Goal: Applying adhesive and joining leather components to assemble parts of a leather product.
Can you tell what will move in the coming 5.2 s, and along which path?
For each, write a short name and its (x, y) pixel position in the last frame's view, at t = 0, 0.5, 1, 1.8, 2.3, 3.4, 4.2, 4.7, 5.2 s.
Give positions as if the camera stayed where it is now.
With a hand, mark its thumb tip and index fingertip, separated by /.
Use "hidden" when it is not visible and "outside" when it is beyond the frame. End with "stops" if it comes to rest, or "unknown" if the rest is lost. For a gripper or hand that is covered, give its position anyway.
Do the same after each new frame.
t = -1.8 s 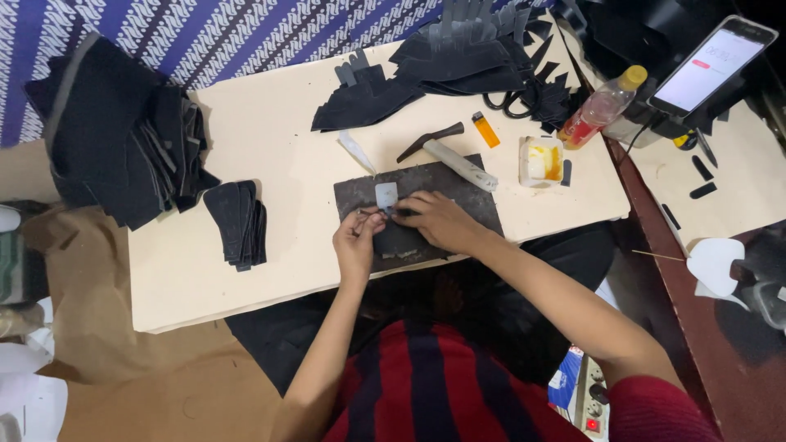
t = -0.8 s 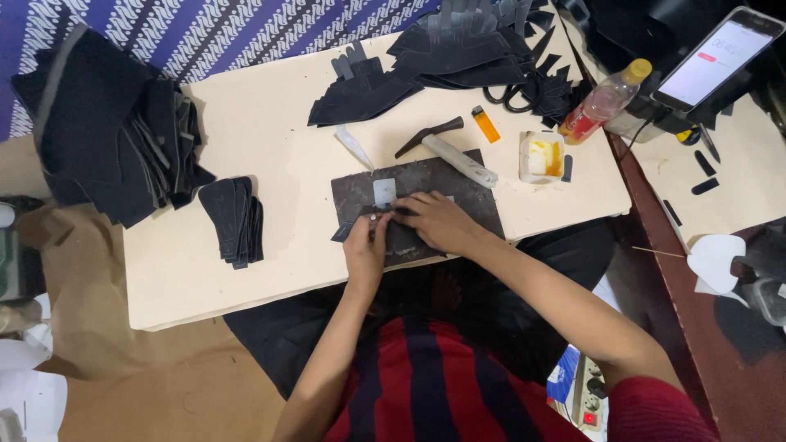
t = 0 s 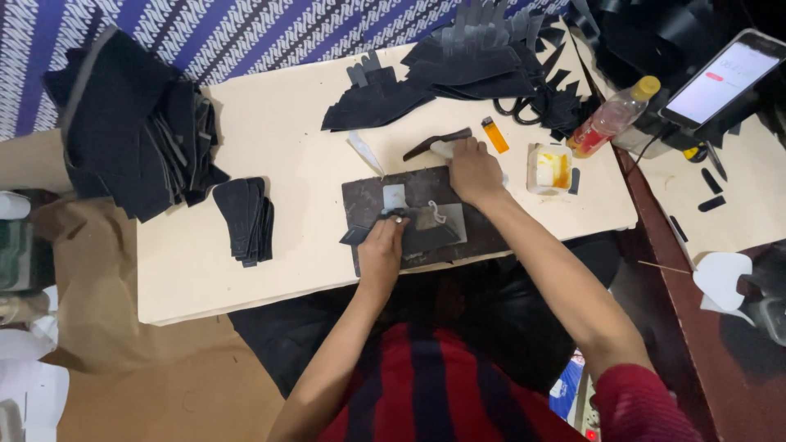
hammer with white wrapped handle: (458, 157) (427, 218) (441, 234) (464, 218) (462, 169) stops
black leather piece with tab: (407, 236) (409, 236) (408, 235) (407, 237) (406, 238) (418, 247) (419, 253) (435, 256) (421, 261)
small metal hole punch: (399, 220) (399, 219) (393, 218) (374, 219) hidden (383, 237) (386, 244) (381, 252) (376, 259)
left hand: (403, 220)/(399, 232) (402, 220)/(400, 226) (399, 221)/(395, 232) (381, 218)/(388, 224) (381, 225)/(386, 225) (419, 248)/(413, 254) (414, 250)/(411, 260) (411, 258)/(418, 269) (416, 263)/(402, 257)
right hand: (447, 160)/(462, 151) (422, 227)/(437, 231) (440, 236)/(447, 234) (467, 220)/(466, 230) (456, 176)/(469, 163) (430, 243)/(441, 237) (432, 249)/(443, 237) (449, 251)/(458, 237) (444, 267)/(446, 259)

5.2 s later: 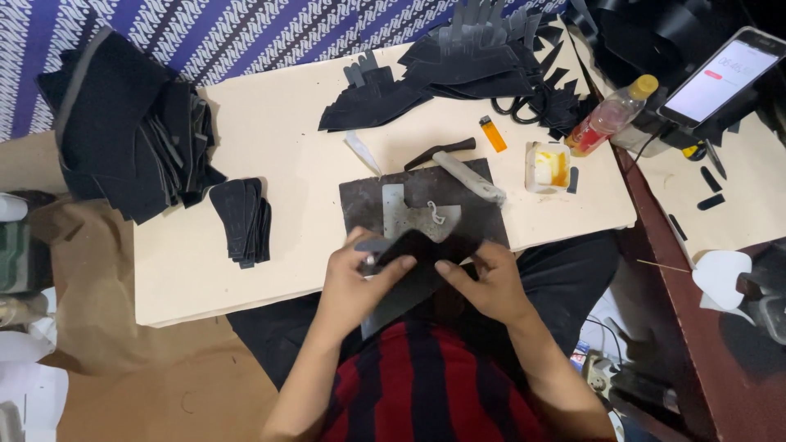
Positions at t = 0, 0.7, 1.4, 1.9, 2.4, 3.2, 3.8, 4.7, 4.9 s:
black leather piece with tab: (415, 262) (422, 259) (424, 252) (418, 235) (388, 117) (372, 103) stops
black leather piece with tab: hidden hidden hidden hidden hidden (464, 54) (450, 64) (408, 239) (406, 252)
small metal hole punch: (370, 260) (366, 245) (365, 244) hidden hidden (348, 239) (349, 237) hidden hidden
left hand: (410, 264)/(396, 258) (407, 252)/(413, 245) (413, 254)/(415, 238) (399, 234)/(391, 221) (351, 232)/(351, 223) (349, 232)/(352, 224) (349, 233)/(351, 225) (419, 238)/(397, 212) (395, 242)/(400, 223)
right hand: (439, 268)/(441, 259) (436, 263)/(436, 250) (435, 255)/(437, 243) (432, 246)/(431, 240) (397, 128)/(402, 118) (473, 61)/(494, 49) (471, 71)/(483, 66) (430, 236)/(445, 222) (423, 236)/(446, 225)

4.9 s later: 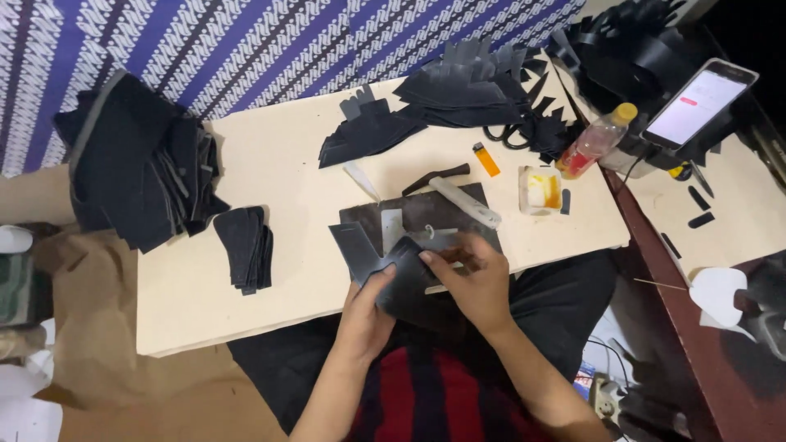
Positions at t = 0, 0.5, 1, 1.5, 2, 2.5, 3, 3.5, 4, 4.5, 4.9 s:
black leather piece with tab: (404, 270) (397, 280) (395, 274) (396, 250) (396, 248) (397, 249) (400, 250) stops
left hand: (393, 261)/(397, 242) (388, 267)/(396, 250) (419, 263)/(401, 257) (401, 278)/(397, 262) (410, 280)/(398, 253) (412, 281)/(393, 252) (380, 264)/(390, 253) (380, 233)/(380, 231) (383, 236)/(388, 236) (375, 236)/(383, 235) (382, 236)/(389, 238)
right hand: (420, 254)/(442, 244) (426, 273)/(419, 261) (413, 269)/(421, 258) (388, 231)/(385, 225) stops

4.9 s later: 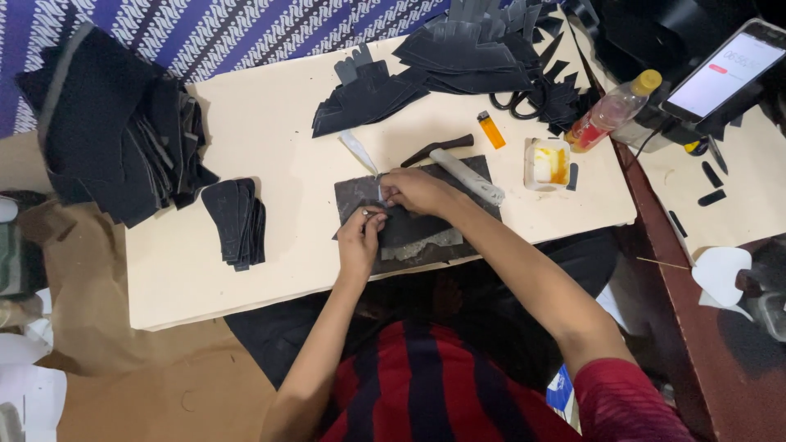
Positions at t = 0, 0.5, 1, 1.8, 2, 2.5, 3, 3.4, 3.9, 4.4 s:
hammer with white wrapped handle: (458, 169) (458, 169) (450, 159) (420, 238) (441, 223) (445, 231) (446, 231) (442, 215) (449, 204) (466, 168)
small metal hole punch: (366, 214) (380, 218) (391, 214) (392, 219) (373, 209) (367, 213) (371, 211) (388, 211) (353, 207) hidden
left hand: (378, 212)/(385, 214) (388, 216)/(394, 219) (389, 218)/(396, 218) (391, 225)/(394, 225) (375, 208)/(375, 217) (365, 208)/(367, 210) (381, 213)/(384, 211) (391, 216)/(394, 213) (347, 202)/(359, 207) (379, 219)/(378, 222)
right hand: (386, 203)/(386, 199) (395, 183)/(394, 177) (437, 161)/(455, 153) (421, 243)/(429, 247) (440, 228)/(449, 239) (443, 234)/(450, 239) (443, 235)/(449, 242) (446, 213)/(454, 249) (443, 213)/(458, 226) (461, 175)/(476, 163)

